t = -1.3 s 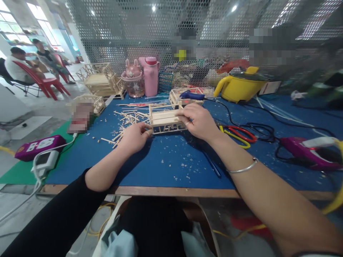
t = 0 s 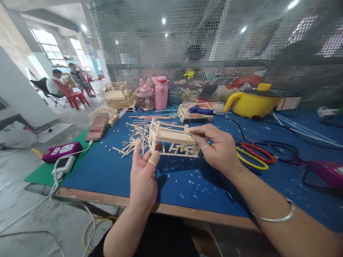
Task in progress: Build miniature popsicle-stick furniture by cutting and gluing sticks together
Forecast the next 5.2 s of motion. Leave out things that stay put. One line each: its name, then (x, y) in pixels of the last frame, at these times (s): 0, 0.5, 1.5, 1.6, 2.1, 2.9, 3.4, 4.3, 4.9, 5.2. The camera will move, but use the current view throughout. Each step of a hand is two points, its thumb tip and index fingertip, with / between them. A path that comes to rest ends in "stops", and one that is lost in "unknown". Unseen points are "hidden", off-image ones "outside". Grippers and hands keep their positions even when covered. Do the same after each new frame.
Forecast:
wooden stick bench with lattice panel: (173, 139) (172, 142) (172, 142) (172, 143) (172, 142) (175, 139) (177, 142) (177, 141) (179, 130) (174, 132)
left hand: (159, 149)/(143, 139) (159, 149)/(162, 147) (166, 151)/(163, 149) (165, 151)/(162, 149) (167, 153)/(165, 151) (171, 160)/(168, 152) (155, 157)/(158, 155) (147, 154)/(150, 153) (169, 138)/(160, 104) (166, 144)/(160, 111)
right hand: (195, 135)/(187, 133) (192, 137)/(185, 136) (192, 138)/(184, 137) (192, 138)/(184, 137) (193, 138)/(184, 137) (196, 137)/(190, 135) (203, 138)/(195, 136) (200, 136)/(192, 135) (196, 122)/(188, 123) (200, 118)/(193, 109)

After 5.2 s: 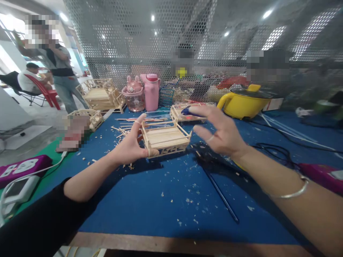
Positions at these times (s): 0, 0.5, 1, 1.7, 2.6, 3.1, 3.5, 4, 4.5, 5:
wooden stick bench with lattice panel: (166, 139) (168, 141) (167, 138) (167, 140) (165, 140) (166, 141) (167, 141) (168, 142) (170, 147) (170, 148)
blue hot glue gun: (189, 111) (192, 112) (202, 102) (201, 101) (198, 149) (197, 149) (200, 148) (208, 105) (190, 117) (190, 117)
wooden stick platform with rails: (182, 114) (182, 114) (187, 108) (184, 120) stops
left hand: (157, 154)/(149, 114) (158, 156)/(152, 120) (155, 133)/(145, 120) (156, 133)/(146, 121) (157, 137)/(147, 120) unknown
right hand: (196, 123)/(188, 112) (190, 119)/(195, 112) (200, 109)/(201, 109) (205, 104)/(210, 109) (209, 163)/(194, 156) (205, 162)/(197, 161) (208, 161)/(200, 159) (209, 112)/(207, 110) (191, 115)/(185, 108) (184, 148)/(181, 150)

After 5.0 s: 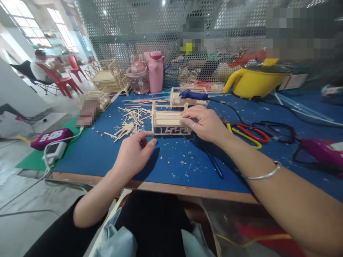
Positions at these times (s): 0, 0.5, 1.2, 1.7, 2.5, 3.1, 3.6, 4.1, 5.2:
wooden stick bench with lattice panel: (170, 121) (173, 121) (173, 121) (173, 121) (174, 127) (186, 138) (170, 125) (162, 125) (162, 125)
left hand: (156, 141)/(155, 137) (158, 122)/(158, 128) (164, 125)/(159, 126) (160, 125)/(158, 126) (156, 135)/(147, 127) (150, 146)/(142, 138) (153, 144)/(141, 130) (148, 148)/(139, 132) (145, 150)/(146, 144)
right hand: (182, 119)/(181, 123) (186, 115)/(183, 119) (185, 116)/(183, 120) (186, 116)/(184, 120) (186, 119)/(186, 124) (201, 118)/(199, 126) (185, 122)/(182, 124) (192, 116)/(191, 93) (199, 123)/(196, 117)

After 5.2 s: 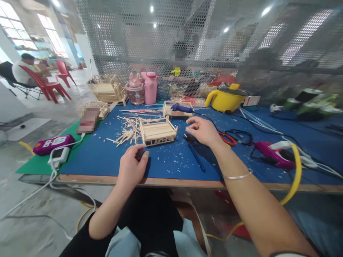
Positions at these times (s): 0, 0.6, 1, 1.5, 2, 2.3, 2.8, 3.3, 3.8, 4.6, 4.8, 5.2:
wooden stick bench with lattice panel: (158, 132) (160, 133) (163, 130) (170, 135) (171, 144) (163, 149) (170, 145) stops
short wooden stick piece: hidden hidden hidden hidden hidden hidden hidden hidden (156, 120) (159, 114) (159, 116) (159, 123)
left hand: (146, 152)/(146, 147) (152, 135)/(154, 132) (153, 127)/(153, 130) (158, 129)/(159, 132) (165, 129)/(165, 134) (165, 131)/(166, 132) (161, 105)/(163, 100) (149, 131)/(147, 132) (157, 117)/(155, 113) (162, 109)/(156, 109) (160, 112)/(155, 113) (153, 120)/(146, 118)
right hand: (186, 131)/(185, 126) (178, 151)/(177, 150) (178, 148)/(177, 149) (187, 149)/(186, 149) (192, 144)/(191, 144) (184, 151)/(184, 153) (185, 150)/(184, 154) (173, 130)/(172, 133) (158, 120)/(157, 122) (162, 115)/(161, 117) (162, 117)/(160, 117) (170, 123)/(164, 127)

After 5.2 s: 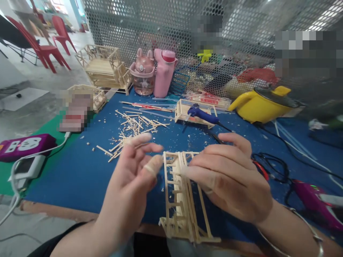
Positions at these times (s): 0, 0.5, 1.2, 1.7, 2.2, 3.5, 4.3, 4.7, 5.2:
wooden stick bench with lattice panel: (185, 198) (182, 197) (181, 195) (182, 197) (183, 196) (206, 226) stops
scissors with red and yellow handles: (257, 168) (257, 168) (257, 168) (257, 168) (257, 168) (257, 168) (244, 162) (242, 165) (264, 183)
short wooden stick piece: (173, 159) (170, 170) (168, 167) (168, 167) hidden (201, 175) (241, 138) (234, 134) (235, 133)
left hand: (166, 156)/(153, 142) (171, 173)/(165, 156) (170, 176)/(163, 155) (170, 174)/(162, 154) (167, 174)/(159, 156) (192, 180)/(174, 151) (241, 145)/(233, 98) (240, 135)/(222, 99) (251, 132)/(210, 97)
right hand: (195, 170)/(182, 174) (182, 168)/(179, 177) (178, 166)/(176, 174) (178, 166)/(176, 174) (190, 162)/(185, 162) (207, 163)/(209, 176) (252, 172)/(252, 172) (254, 176)/(247, 159) (248, 202)/(240, 164)

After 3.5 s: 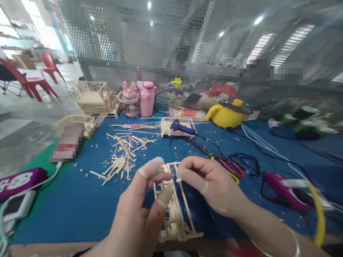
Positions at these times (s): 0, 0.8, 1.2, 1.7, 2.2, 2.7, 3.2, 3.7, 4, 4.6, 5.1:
scissors with red and yellow handles: (222, 163) (219, 163) (218, 166) (220, 177) (213, 186) (219, 189) (220, 193) (219, 194) (220, 195) (219, 197) (222, 204)
short wooden stick piece: (175, 179) (196, 148) (195, 145) (196, 144) (202, 149) (207, 157) (215, 163) (220, 165) (223, 167) (220, 168) (221, 172)
left hand: (168, 184)/(154, 164) (196, 153)/(186, 122) (197, 145)/(184, 121) (201, 142)/(177, 119) (200, 150)/(179, 114) (200, 158)/(190, 117) (202, 162)/(204, 114) (208, 166)/(214, 119) (212, 167)/(222, 121) (207, 165)/(216, 122) (205, 168)/(225, 127)
right hand: (176, 169)/(181, 179) (227, 171)/(228, 171) (229, 174)/(222, 161) (214, 195)/(207, 166) (210, 190)/(193, 166) (220, 195)/(196, 173) (225, 202)/(198, 183) (218, 199)/(200, 188) (232, 210)/(205, 194) (230, 210)/(198, 190) (240, 232)/(198, 194)

